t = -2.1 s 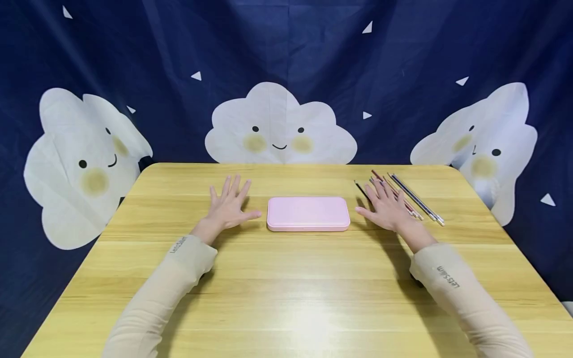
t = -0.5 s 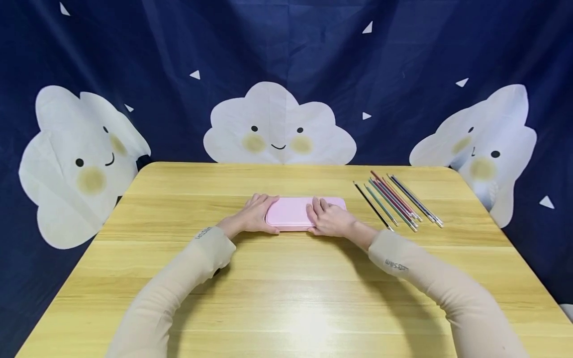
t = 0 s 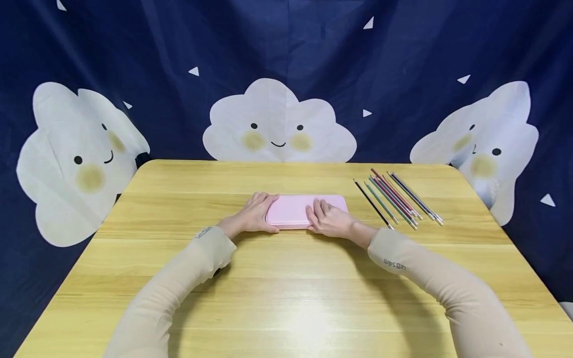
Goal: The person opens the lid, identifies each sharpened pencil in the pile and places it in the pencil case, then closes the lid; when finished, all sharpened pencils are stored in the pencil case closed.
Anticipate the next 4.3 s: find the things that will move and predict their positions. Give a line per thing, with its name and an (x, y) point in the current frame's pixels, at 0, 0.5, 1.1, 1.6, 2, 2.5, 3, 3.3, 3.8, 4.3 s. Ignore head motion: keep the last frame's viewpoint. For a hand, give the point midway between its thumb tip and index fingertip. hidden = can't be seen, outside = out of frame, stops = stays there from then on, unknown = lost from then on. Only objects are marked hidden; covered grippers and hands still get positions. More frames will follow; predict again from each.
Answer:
pink pencil case: (306, 212) (307, 212) (306, 212) (307, 210) (307, 201) stops
right hand: (307, 217) (304, 217) (320, 216) (341, 194) (341, 170) (339, 186) (342, 205) (341, 205) (343, 204) (367, 199)

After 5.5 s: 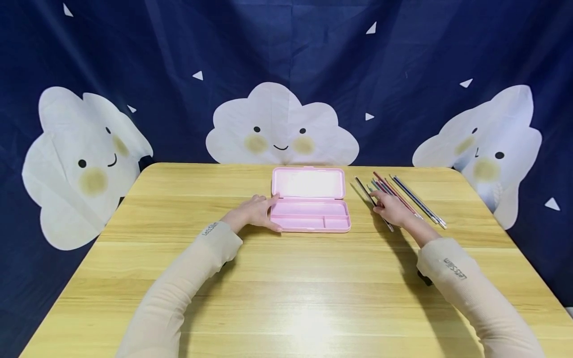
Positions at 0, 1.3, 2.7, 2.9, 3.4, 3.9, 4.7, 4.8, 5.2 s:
black pencil: (374, 204) (321, 204) hidden hidden hidden hidden hidden hidden hidden
right hand: (371, 202) (326, 208) (315, 214) (320, 209) (338, 204) (361, 205) (385, 207) stops

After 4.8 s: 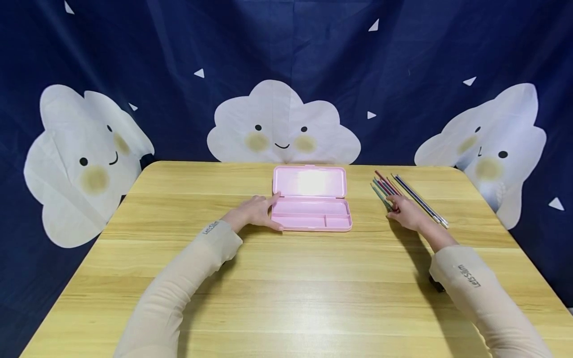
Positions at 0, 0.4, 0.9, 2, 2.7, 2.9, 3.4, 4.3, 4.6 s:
teal pencil: (386, 203) (383, 206) (378, 203) (338, 205) (314, 210) stops
right hand: (387, 207) (387, 210) (383, 208) (345, 206) (325, 209) (321, 210) (320, 211) (355, 205) (372, 206)

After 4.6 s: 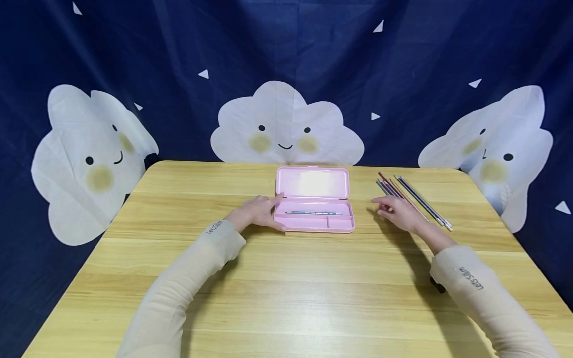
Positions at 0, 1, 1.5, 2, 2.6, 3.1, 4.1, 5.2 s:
red pencil: (403, 200) (403, 200) (403, 200) (402, 201) (401, 200) (384, 193) (347, 203) (313, 206)
right hand: (375, 208) (403, 206) (402, 208) (403, 210) (402, 208) (391, 202) (357, 206) (326, 207)

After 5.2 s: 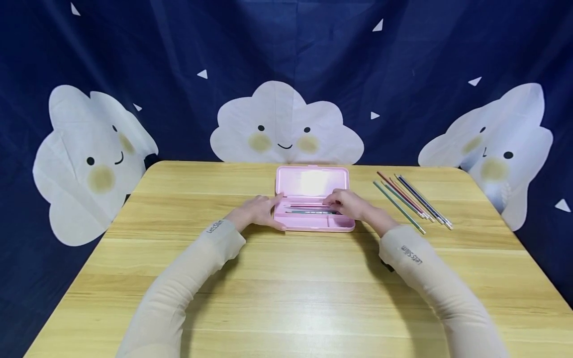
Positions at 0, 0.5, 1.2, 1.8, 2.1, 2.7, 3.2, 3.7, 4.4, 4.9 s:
teal pencil: (402, 199) (402, 199) (402, 199) (402, 199) (402, 199) (402, 199) (403, 199) (402, 200) (386, 196) (356, 199)
right hand: (326, 206) (321, 211) (332, 207) (357, 202) (375, 201) (398, 198) (403, 202) (403, 204) (388, 199) (363, 203)

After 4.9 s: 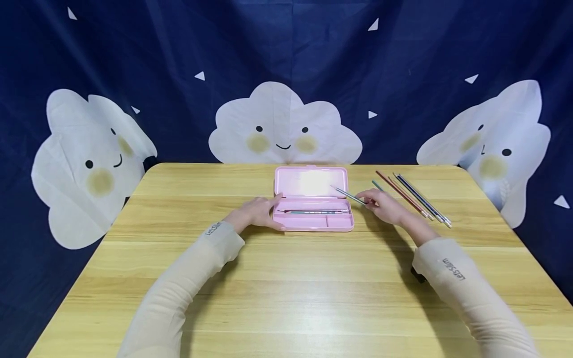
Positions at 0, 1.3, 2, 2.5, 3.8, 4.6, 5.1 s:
teal pencil: (355, 198) (313, 207) (315, 202) stops
right hand: (361, 202) (318, 206) (328, 203) (344, 204) (396, 199) (414, 203) (413, 206)

